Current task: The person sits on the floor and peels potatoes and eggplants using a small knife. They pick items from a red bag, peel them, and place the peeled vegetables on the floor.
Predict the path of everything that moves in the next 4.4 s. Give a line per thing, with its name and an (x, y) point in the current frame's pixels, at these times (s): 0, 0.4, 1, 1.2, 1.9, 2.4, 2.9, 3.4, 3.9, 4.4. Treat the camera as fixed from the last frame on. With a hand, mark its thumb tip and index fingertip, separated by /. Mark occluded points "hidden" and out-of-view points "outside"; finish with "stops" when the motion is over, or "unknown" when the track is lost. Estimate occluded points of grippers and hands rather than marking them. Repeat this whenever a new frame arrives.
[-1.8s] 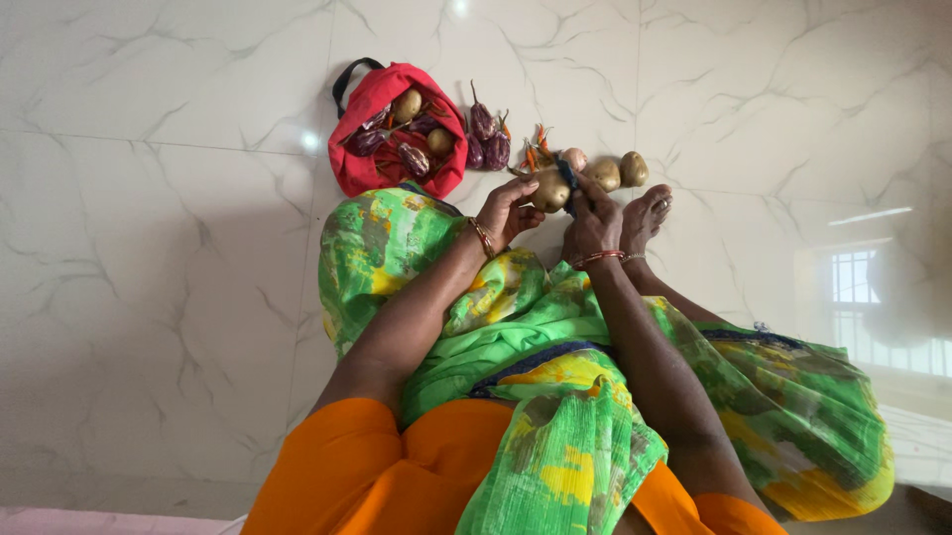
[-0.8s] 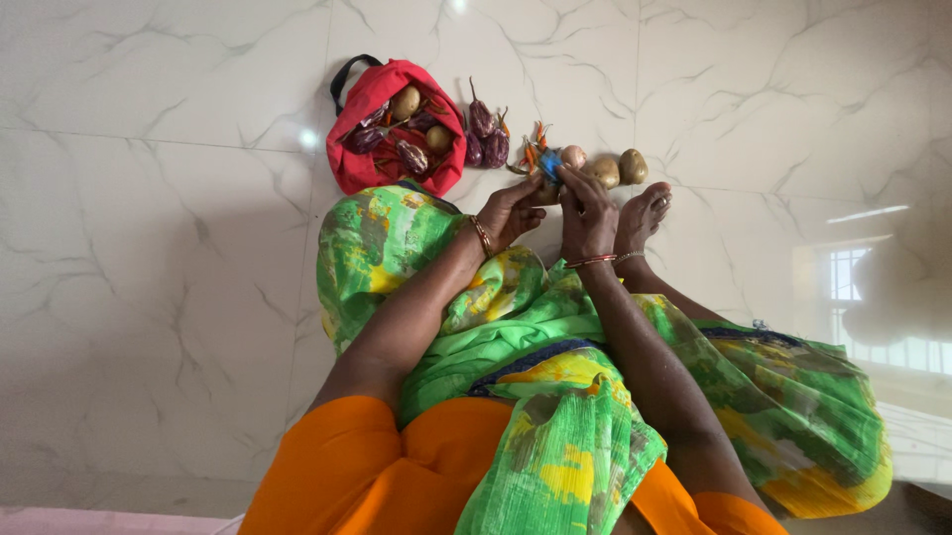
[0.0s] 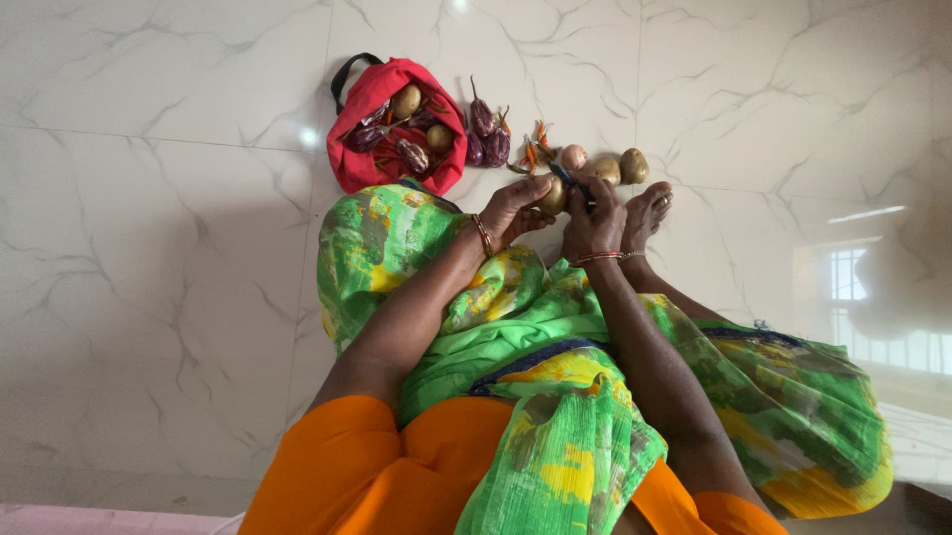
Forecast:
left hand: (542, 183)/(550, 187) (528, 170)/(541, 171) (526, 169)/(535, 165) (540, 186)/(546, 170) (548, 195)/(534, 168) (552, 196)/(537, 170) (547, 192)/(546, 180) (542, 183)/(550, 173) (546, 189)/(549, 170) (545, 194)/(546, 179)

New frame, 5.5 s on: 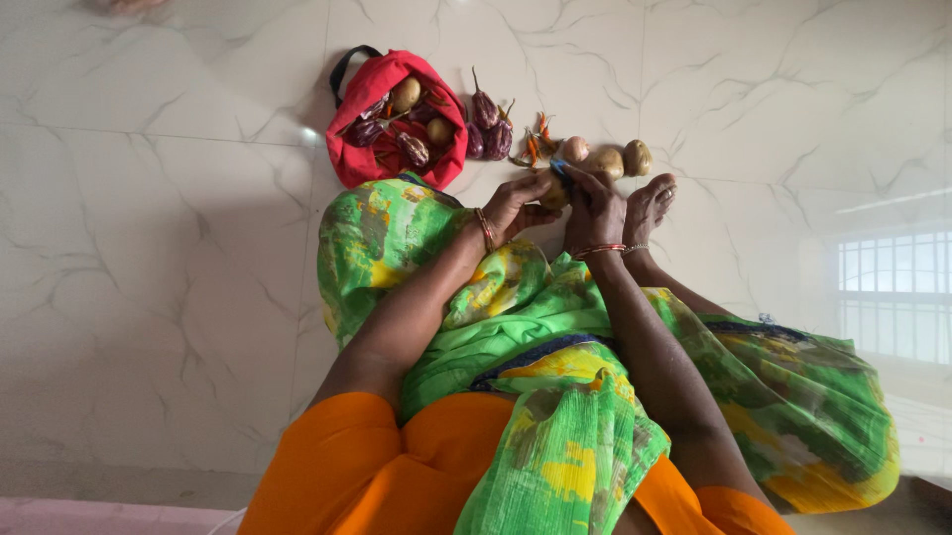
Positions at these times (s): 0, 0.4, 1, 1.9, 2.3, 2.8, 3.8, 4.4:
left hand: (543, 180)/(554, 185) (548, 195)/(559, 181) (544, 184)/(554, 175) (535, 174)/(547, 169) (544, 187)/(548, 170) (554, 201)/(557, 175) (546, 191)/(543, 169) (541, 181)/(542, 170)

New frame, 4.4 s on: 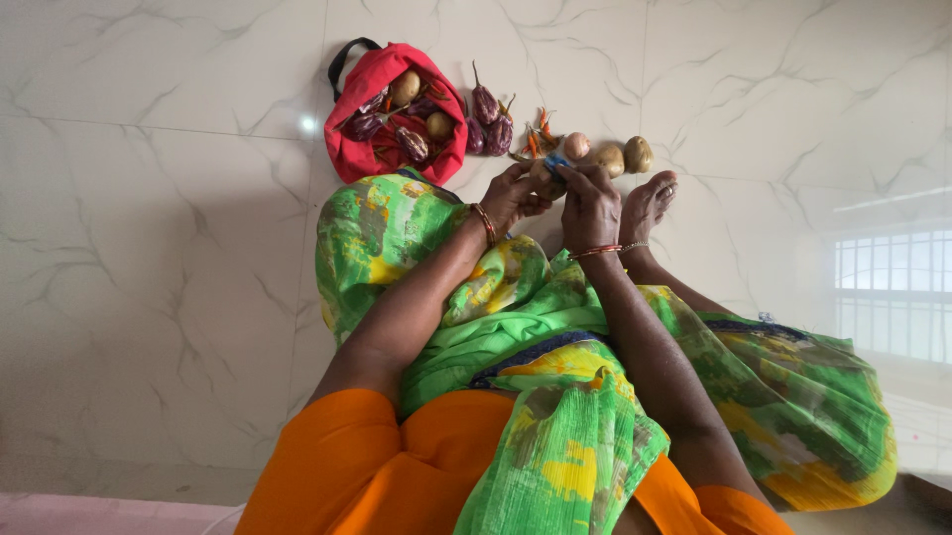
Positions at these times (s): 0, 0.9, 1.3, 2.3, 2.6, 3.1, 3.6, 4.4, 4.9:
small blue knife: (555, 165) (565, 165) (561, 170) (552, 168) (557, 165) (558, 166) (561, 166) (569, 176) (568, 183)
right hand: (572, 185)/(561, 167) (578, 183)/(570, 163) (575, 183)/(567, 163) (567, 186)/(558, 168) (571, 185)/(562, 166) (573, 186)/(564, 164) (572, 182)/(566, 164) (539, 202)/(566, 158) (548, 193)/(563, 162)

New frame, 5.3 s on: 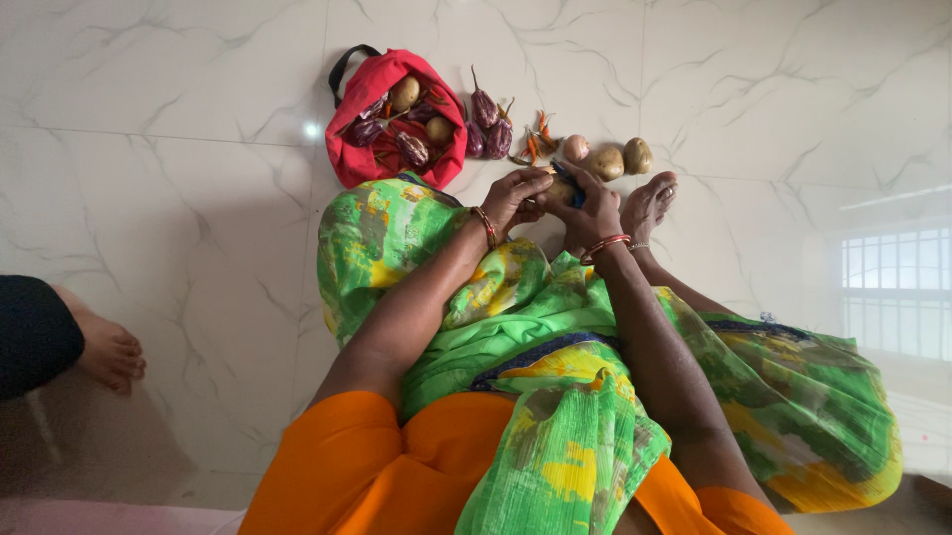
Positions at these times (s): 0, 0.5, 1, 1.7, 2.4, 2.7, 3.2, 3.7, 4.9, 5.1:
round brown potato: (558, 190) (597, 169) (627, 137) (640, 79) stops
small blue knife: (570, 184) (612, 163) (636, 124) (624, 145) (581, 218) (577, 220) (578, 216) (577, 219) (593, 196) (568, 201)
left hand: (544, 180)/(546, 175) (536, 171)/(539, 171) (535, 170)/(536, 172) (548, 180)/(545, 176) (441, 137)/(433, 136) (454, 165)/(449, 153) (424, 146)/(411, 138) (433, 158)/(424, 123) (528, 158)/(538, 148) (559, 213)/(563, 209)
right hand: (541, 202)/(562, 164) (585, 185)/(610, 153) (614, 150)/(637, 121) (630, 153)/(626, 140) (593, 228)/(585, 207) (591, 229)/(582, 212) (592, 228)/(582, 208) (588, 229)/(580, 211) (610, 200)/(618, 178) (576, 216)/(570, 191)

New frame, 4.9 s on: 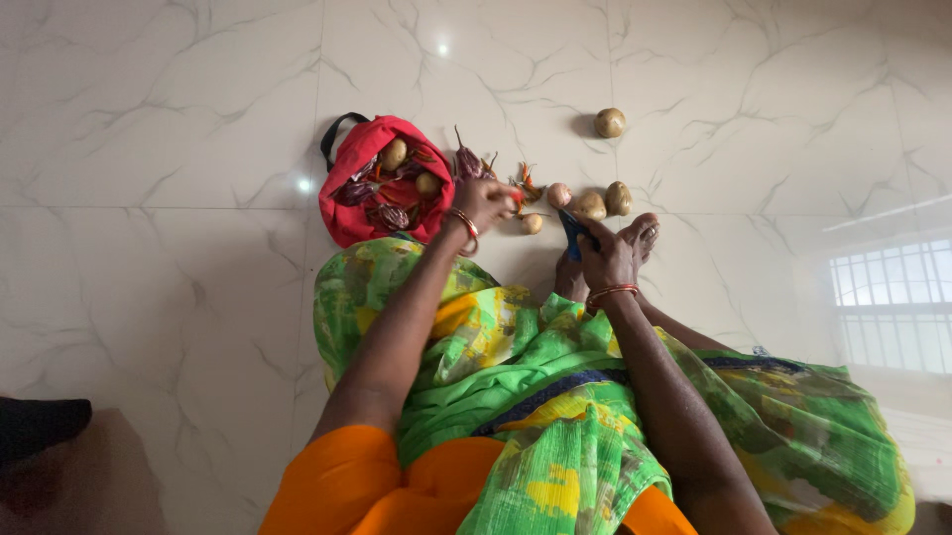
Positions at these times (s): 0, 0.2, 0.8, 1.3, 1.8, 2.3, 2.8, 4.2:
small blue knife: (573, 232) (550, 238) (557, 246) (557, 245) (570, 240) (561, 233) (564, 246) (561, 246)
small red chili: (516, 196) hidden hidden hidden (542, 244) stops
left hand: (511, 202)/(520, 192) (544, 249)/(548, 246) (543, 246)/(542, 247) (547, 246)/(541, 251) (546, 244)/(538, 249) (551, 247)/(553, 255) (550, 241)/(541, 240) (544, 229)/(539, 231)
right hand: (589, 235)/(594, 214) (558, 252)/(551, 228) (553, 256)/(557, 239) (554, 257)/(553, 243) (561, 248)/(561, 237) (556, 239)/(554, 241) (549, 253)/(567, 253) (549, 250)/(549, 253)

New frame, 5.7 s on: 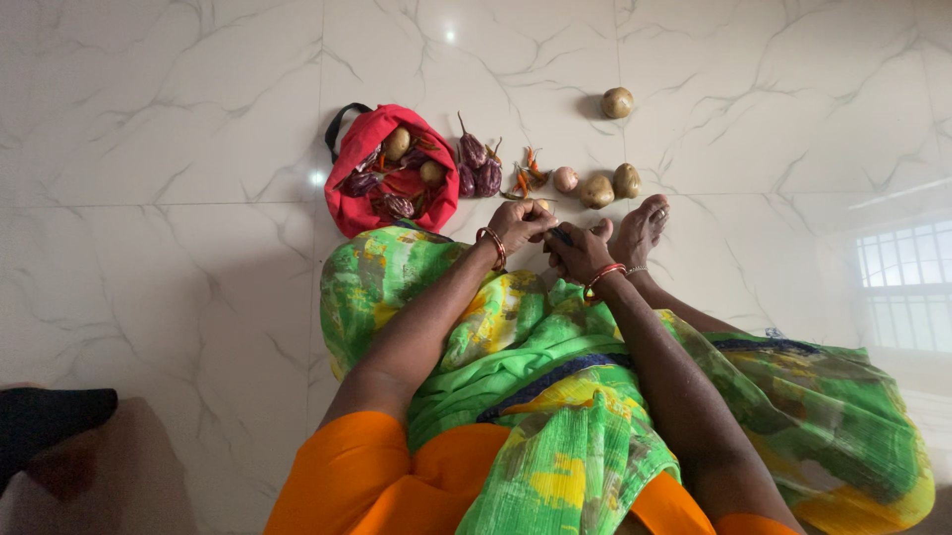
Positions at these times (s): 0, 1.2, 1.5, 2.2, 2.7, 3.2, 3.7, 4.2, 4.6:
small brown potato: (431, 172) (431, 172) (431, 172) hidden hidden (429, 200) (410, 179) hidden hidden
striped purple eggplant: (397, 205) (397, 205) hidden hidden hidden hidden hidden hidden (425, 181)
left hand: (555, 221)/(549, 223) (401, 154)/(392, 146) (418, 199)/(407, 184) (436, 197)/(436, 157) (435, 188)/(426, 168) (434, 195)/(432, 196) (411, 184)/(400, 190) (409, 174)/(395, 185) (424, 154)/(430, 166)
right hand: (546, 235)/(549, 248) (550, 253)/(559, 260) stops

